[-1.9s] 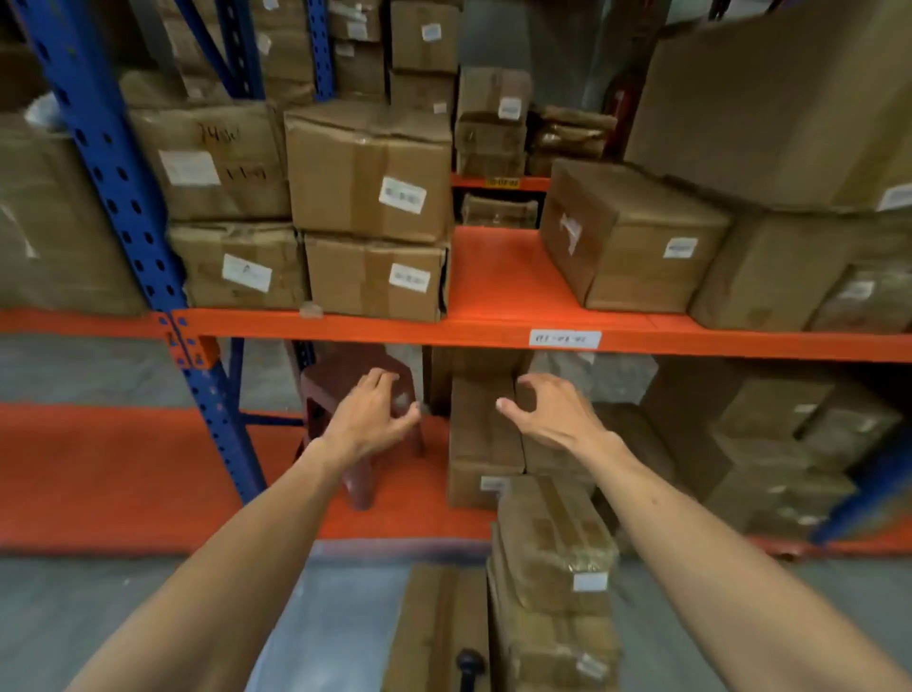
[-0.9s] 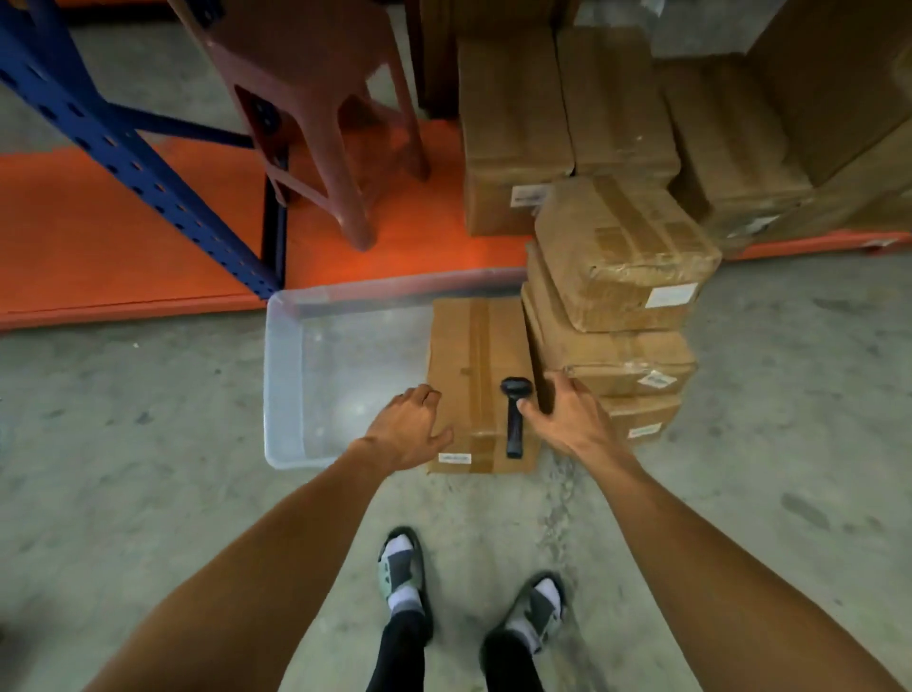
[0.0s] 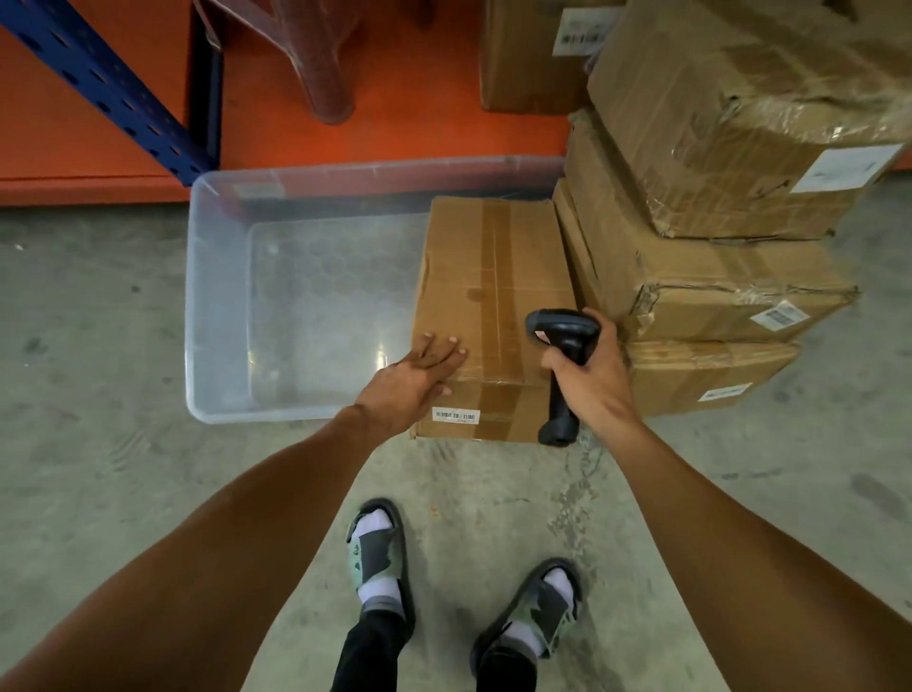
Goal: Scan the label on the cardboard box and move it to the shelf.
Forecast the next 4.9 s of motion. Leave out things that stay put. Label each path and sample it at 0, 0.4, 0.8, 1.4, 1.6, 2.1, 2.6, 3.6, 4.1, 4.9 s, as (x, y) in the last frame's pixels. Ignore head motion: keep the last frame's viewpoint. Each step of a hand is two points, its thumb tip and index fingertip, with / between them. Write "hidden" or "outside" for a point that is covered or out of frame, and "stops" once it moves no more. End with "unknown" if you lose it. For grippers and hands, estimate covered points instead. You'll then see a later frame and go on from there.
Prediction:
taped cardboard box with barcode label: (492, 317) (510, 307) (531, 249) (524, 243) (516, 237) (511, 254) (510, 254) (523, 103) (538, 75) (536, 59)
black handheld barcode scanner: (564, 364) (568, 408) (556, 344) (530, 339) (528, 329) (501, 329) (500, 331) (685, 118) (785, 48) (779, 21)
left hand: (448, 383)/(461, 344) (450, 359)/(469, 320) (453, 215)/(469, 187) (453, 263)/(487, 216) (451, 318)/(473, 213) (444, 331)/(478, 219) (435, 330)/(478, 219) (448, 190)/(480, 97) (450, 178)/(473, 82) (451, 189)/(469, 85)
right hand: (547, 355)/(584, 309) (545, 408)/(570, 352) (524, 328)/(567, 282) (497, 325)/(535, 284) (492, 319)/(534, 283) (457, 329)/(506, 290) (455, 337)/(506, 291) (646, 112)/(712, 51) (749, 6)/outside outside

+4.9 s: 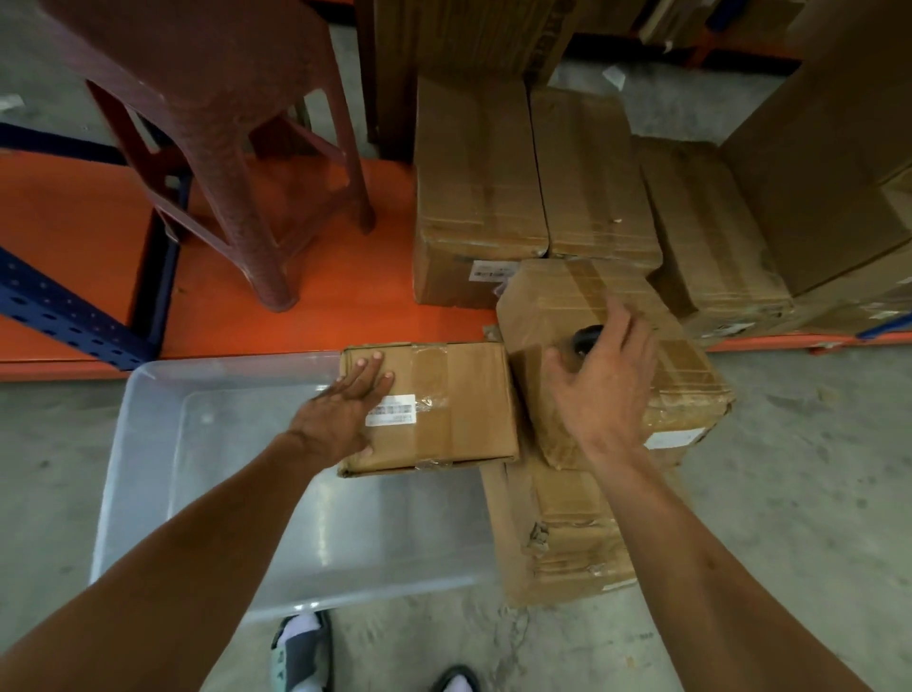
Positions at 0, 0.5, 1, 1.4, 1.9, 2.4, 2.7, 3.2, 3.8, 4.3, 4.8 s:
taped cardboard box with barcode label: (429, 407) (399, 417) (393, 469) (411, 504) (406, 557) hidden hidden hidden hidden hidden hidden
left hand: (372, 441)/(388, 361) (381, 401)/(347, 342) (358, 429)/(356, 423) (376, 497)/(362, 471) (352, 526)/(336, 491) unknown
right hand: (545, 351)/(605, 305) (433, 345)/(477, 352) (449, 428)/(471, 441) (451, 513)/(469, 490) (466, 535)/(479, 506) unknown

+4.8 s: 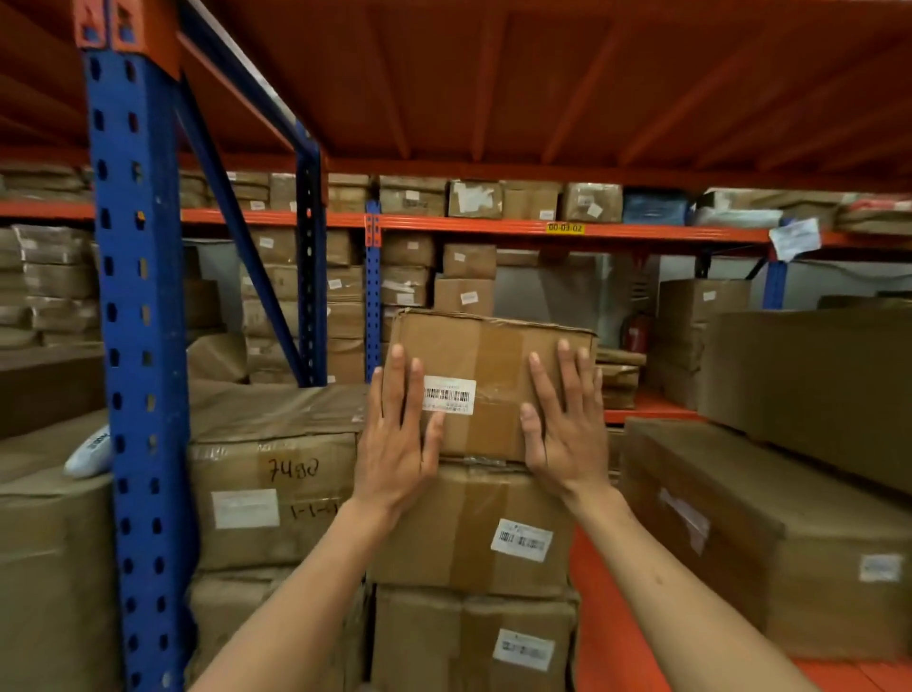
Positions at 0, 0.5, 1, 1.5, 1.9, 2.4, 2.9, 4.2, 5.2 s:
left hand: (438, 412)/(412, 360) (433, 500)/(398, 440) outside/(519, 676) outside outside outside outside outside outside
right hand: (528, 402)/(539, 354) (523, 478)/(536, 414) outside/(661, 625) outside outside outside outside outside outside

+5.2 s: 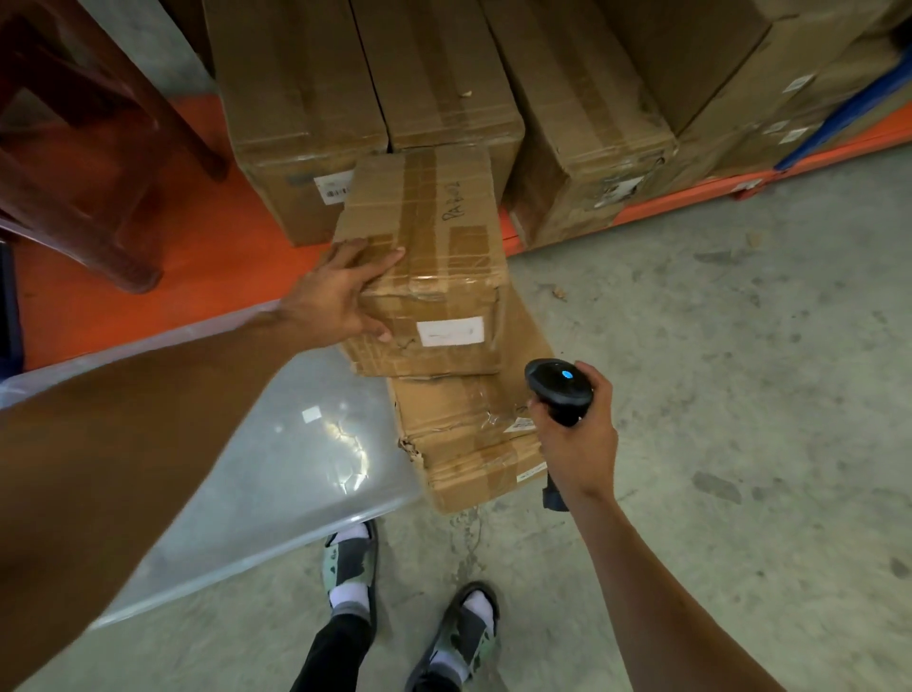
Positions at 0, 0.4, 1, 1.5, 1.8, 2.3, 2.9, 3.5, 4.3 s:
worn cardboard box marked PA B02: (425, 261) (395, 273) (392, 268) (391, 273) (390, 269) (382, 290) hidden hidden hidden
black handheld barcode scanner: (560, 410) (518, 381) stops
left hand: (392, 340)/(401, 248) (326, 346)/(349, 258) (326, 325)/(319, 251) (318, 280)/(299, 255) (318, 266)/(299, 239) (232, 295)/(189, 239) unknown
right hand: (535, 404)/(572, 368) (499, 365)/(529, 335) (384, 282)/(432, 254) (395, 295)/(426, 264) (407, 277)/(435, 251) (463, 325)/(500, 267) unknown

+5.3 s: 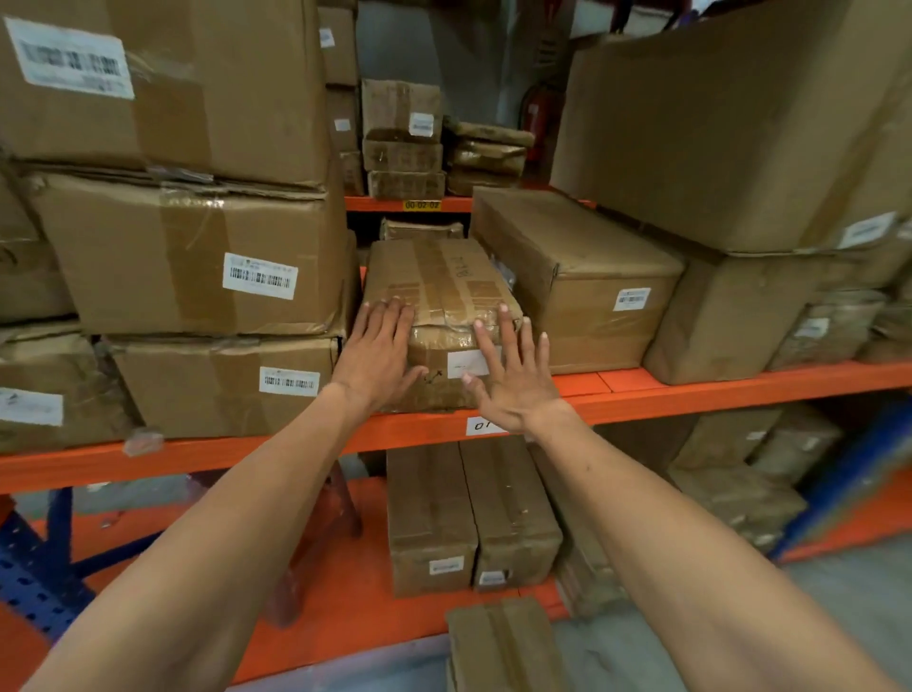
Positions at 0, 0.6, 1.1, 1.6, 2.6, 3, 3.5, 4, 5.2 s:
flat cardboard box with tilted label: (506, 649) (506, 649) (506, 649) (506, 649) (547, 673) (553, 672) (550, 672) (543, 677) outside
left hand: (428, 365)/(405, 302) (509, 578)/(466, 538) outside outside (540, 679)/(546, 639) (541, 680)/(551, 644) outside/(549, 644) outside/(549, 659) outside
right hand: (468, 368)/(484, 317) (582, 585)/(611, 551) outside outside outside outside outside outside outside

